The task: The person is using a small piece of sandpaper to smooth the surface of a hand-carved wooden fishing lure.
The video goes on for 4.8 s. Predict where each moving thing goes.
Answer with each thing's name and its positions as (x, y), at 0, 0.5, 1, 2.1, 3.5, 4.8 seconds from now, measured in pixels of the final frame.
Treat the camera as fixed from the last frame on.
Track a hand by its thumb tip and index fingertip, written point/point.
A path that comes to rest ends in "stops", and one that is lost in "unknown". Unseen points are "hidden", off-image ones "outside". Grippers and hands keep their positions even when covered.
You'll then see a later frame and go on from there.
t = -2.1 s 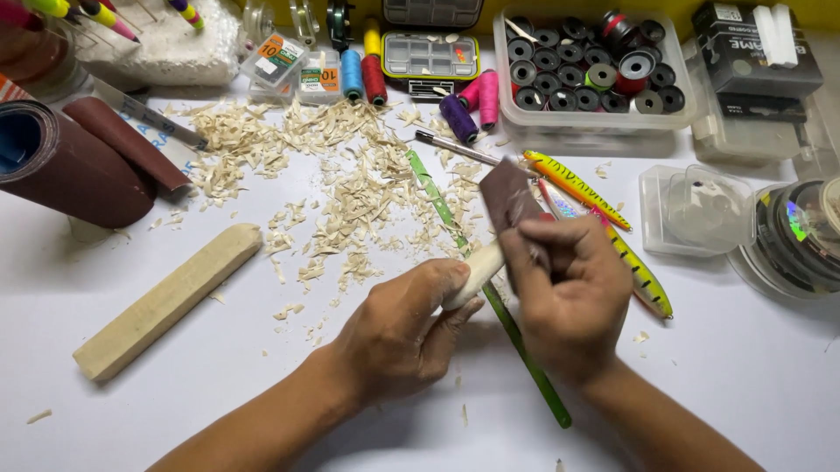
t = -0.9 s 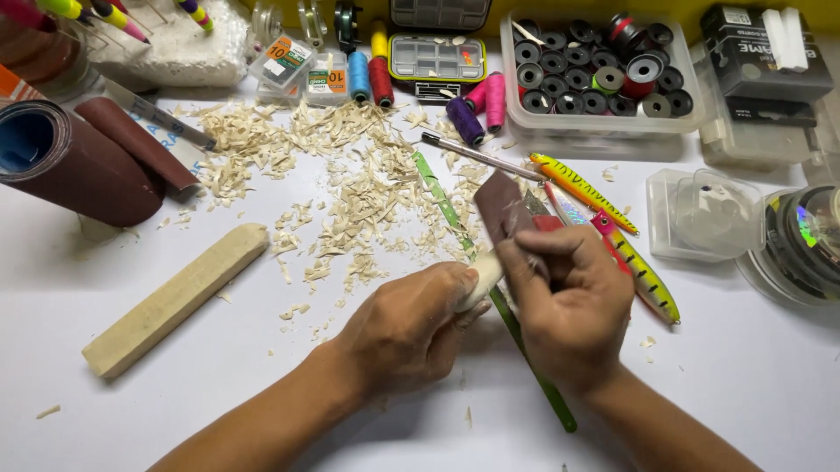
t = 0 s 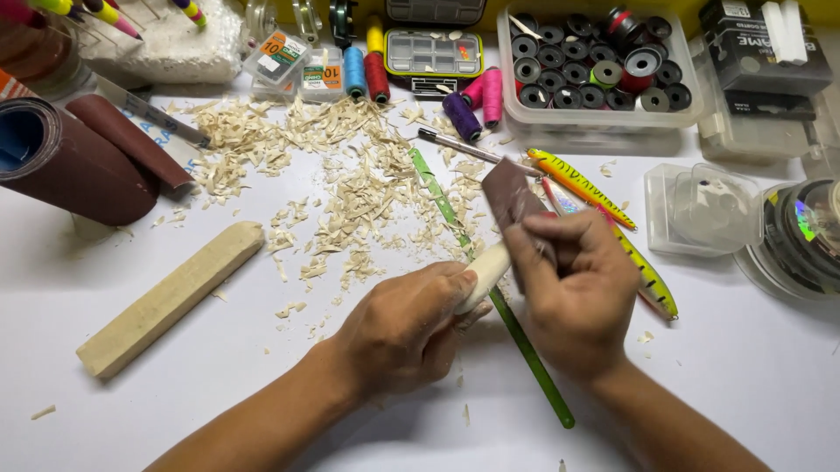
carved pale wooden lure body: (486, 271) (481, 284) (495, 275) (493, 277) (497, 278) (476, 286)
small folded piece of maroon sandpaper: (513, 205) (500, 222) (533, 193) (524, 198) (522, 194) (489, 231)
left hand: (470, 307)/(462, 299) (479, 317)/(466, 307) (487, 322)/(476, 299) (478, 314)/(475, 302) (469, 327)/(486, 305) (465, 312)/(473, 302)
right hand: (512, 235)/(527, 231) (501, 263)/(515, 260) (527, 223)/(541, 225) (520, 227)/(533, 226) (521, 218)/(534, 219) (490, 270)/(503, 275)

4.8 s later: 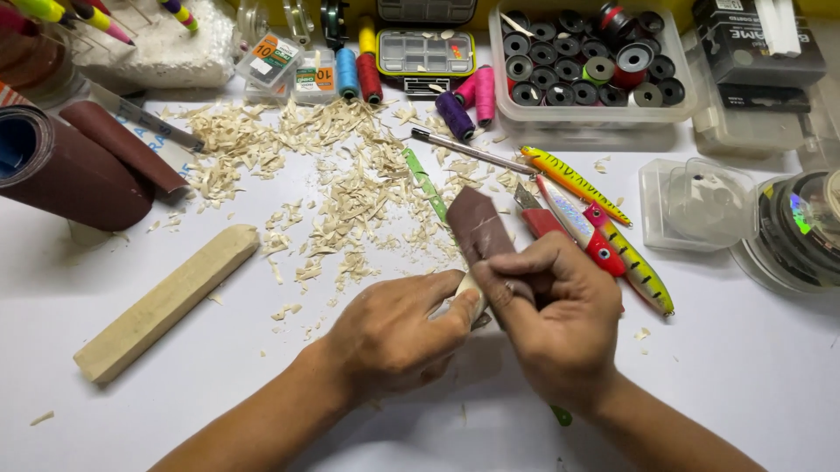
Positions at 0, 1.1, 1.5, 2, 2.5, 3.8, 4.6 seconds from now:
carved pale wooden lure body: (470, 287) (427, 219) (431, 224) (431, 228) (426, 229) (424, 238) (433, 249)
small folded piece of maroon sandpaper: (482, 232) (490, 215) (474, 212) (462, 218) stops
left hand: (459, 313)/(467, 303) (404, 235)/(392, 220) (408, 234)/(406, 213) (428, 239)/(417, 225) (433, 245)/(413, 235) (420, 238)/(398, 243) (437, 255)/(412, 262)
right hand: (484, 271)/(497, 276) (491, 224)/(501, 205) (481, 244)/(488, 198) (460, 271)/(562, 187) (453, 276)/(538, 212) (465, 275)/(445, 247) (462, 278)/(549, 180)

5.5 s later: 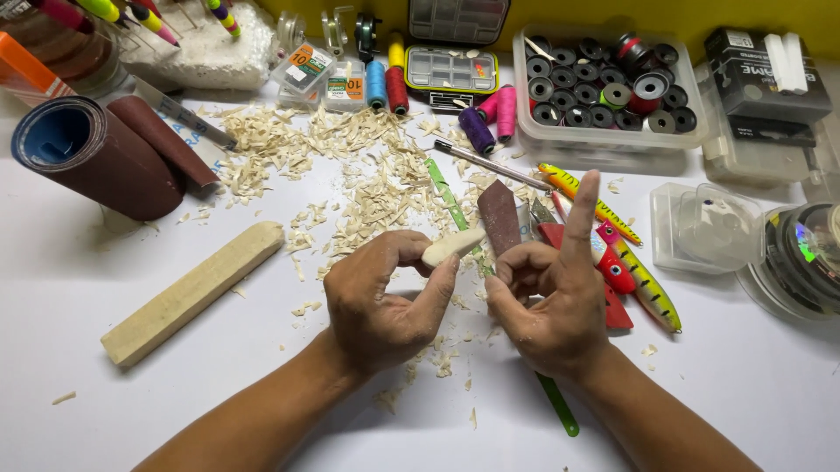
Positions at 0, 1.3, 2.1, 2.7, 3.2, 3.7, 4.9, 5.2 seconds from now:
carved pale wooden lure body: (453, 245) (485, 242) (494, 239) (481, 230) (462, 242) (484, 269) (489, 249) (479, 240)
left hand: (449, 254)/(431, 256) (416, 233)/(432, 203) (443, 237)/(422, 194) (438, 237)/(421, 196) (457, 253)/(451, 221) (479, 277)/(491, 260) (465, 260)/(459, 247) (460, 254)/(450, 232)
right hand: (492, 278)/(597, 180) (522, 237)/(518, 233) (540, 226)/(541, 237) (526, 236)/(534, 243) (496, 253)/(503, 240) (496, 259)/(496, 235) (495, 254)/(512, 210) (531, 231)/(520, 222)

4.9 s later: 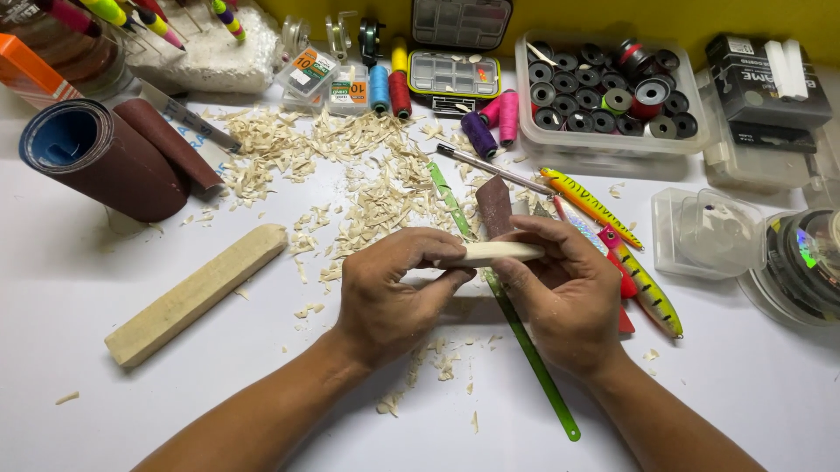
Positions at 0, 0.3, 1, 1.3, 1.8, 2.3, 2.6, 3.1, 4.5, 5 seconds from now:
carved pale wooden lure body: (492, 253) (482, 244) (490, 261) (474, 269) (468, 255) (476, 266) (465, 253) (462, 246) (448, 220) (451, 223)
small folded piece of maroon sandpaper: (496, 211) (496, 211) (496, 211) (496, 211) (496, 211) (496, 211) (496, 211) (496, 211) (503, 219) (536, 213)
left hand: (468, 264)/(463, 251) (464, 258)/(454, 236) (466, 251)/(465, 241) (454, 239)/(444, 256) (441, 224)/(437, 245) (447, 228)/(442, 249) (435, 219)/(433, 240) (466, 247)/(436, 228) (424, 229)/(436, 208) (445, 245)/(431, 219)
right hand: (498, 259)/(515, 215) (534, 236)/(523, 227) (494, 274)/(501, 244) (478, 285)/(482, 251) (496, 267)/(503, 249) (484, 275)/(489, 254) (499, 259)/(499, 246) (504, 258)/(502, 245) (483, 258)/(509, 204) (547, 239)/(572, 186)

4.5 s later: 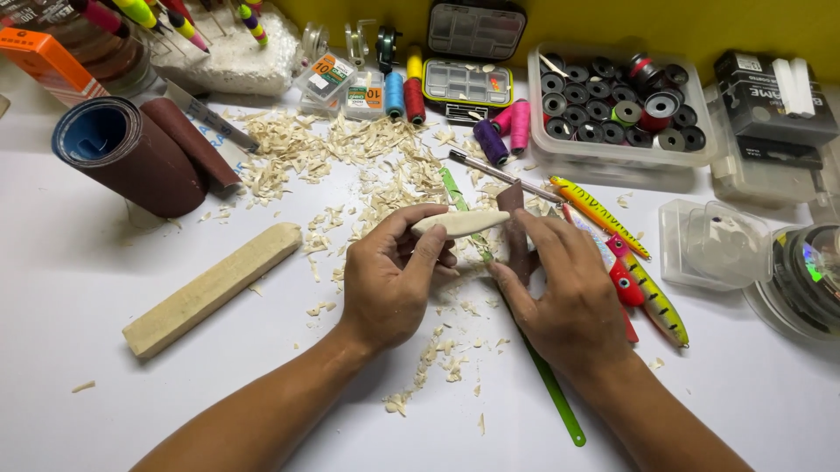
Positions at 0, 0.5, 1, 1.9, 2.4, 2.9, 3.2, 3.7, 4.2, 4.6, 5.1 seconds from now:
carved pale wooden lure body: (461, 223) (463, 226) (478, 251) (488, 276) (483, 286) (480, 284) (478, 279) (477, 274) stops
small folded piece of maroon sandpaper: (516, 223) (547, 217) (525, 217) (539, 245) (522, 251) (506, 265) (506, 260) (503, 258) (505, 256) (512, 249) (515, 247)
left hand: (438, 230)/(449, 211) (458, 247)/(444, 221) (483, 281)/(453, 273) (498, 302)/(501, 247) (499, 312)/(498, 257) (502, 310)/(504, 265) (495, 304)/(493, 251) (483, 291)/(488, 227) (479, 287)/(480, 225) (477, 288)/(475, 221) (472, 285)/(474, 219)
right hand: (494, 261)/(521, 209) (557, 243)/(583, 192) (525, 255)/(541, 213) (527, 249)/(531, 251) (523, 259)/(528, 296) (505, 282)/(544, 325) (505, 276)/(539, 318) (502, 274)/(531, 318) (503, 271)/(539, 319) (506, 265)/(544, 317) (507, 266)/(539, 311)

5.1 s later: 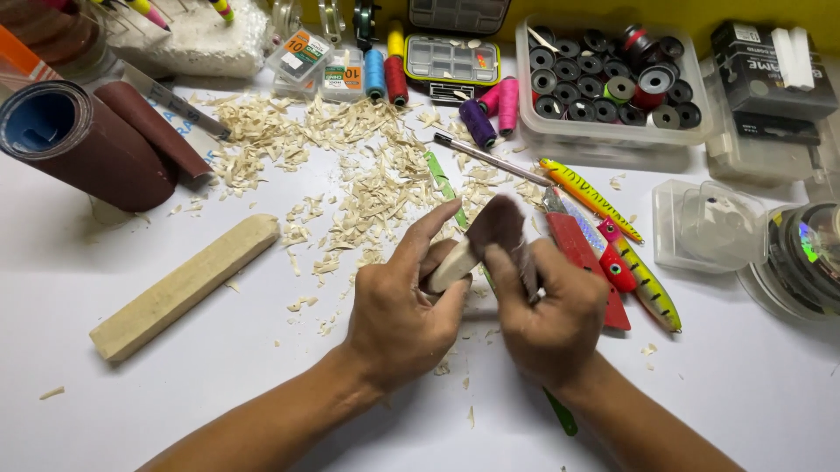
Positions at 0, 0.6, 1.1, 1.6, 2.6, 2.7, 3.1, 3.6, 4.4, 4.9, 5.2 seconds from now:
carved pale wooden lure body: (459, 260) (452, 265) (452, 267) (450, 271) (453, 272) (469, 256) (452, 274) (450, 276) (453, 271) (455, 271) (466, 260)
small folded piece of maroon sandpaper: (500, 233) (485, 243) (488, 248) (488, 252) (488, 251) (529, 219) (490, 250) (485, 252) (494, 244) (494, 248) (521, 223)
right hand: (492, 254)/(526, 299) (482, 263)/(520, 309) (484, 264)/(522, 314) (484, 270)/(526, 319) (484, 272)/(526, 321) (522, 231)/(555, 287) (486, 268)/(528, 320) (484, 273)/(524, 320) (488, 266)/(529, 315) (490, 267)/(535, 316) (511, 241)/(549, 296)

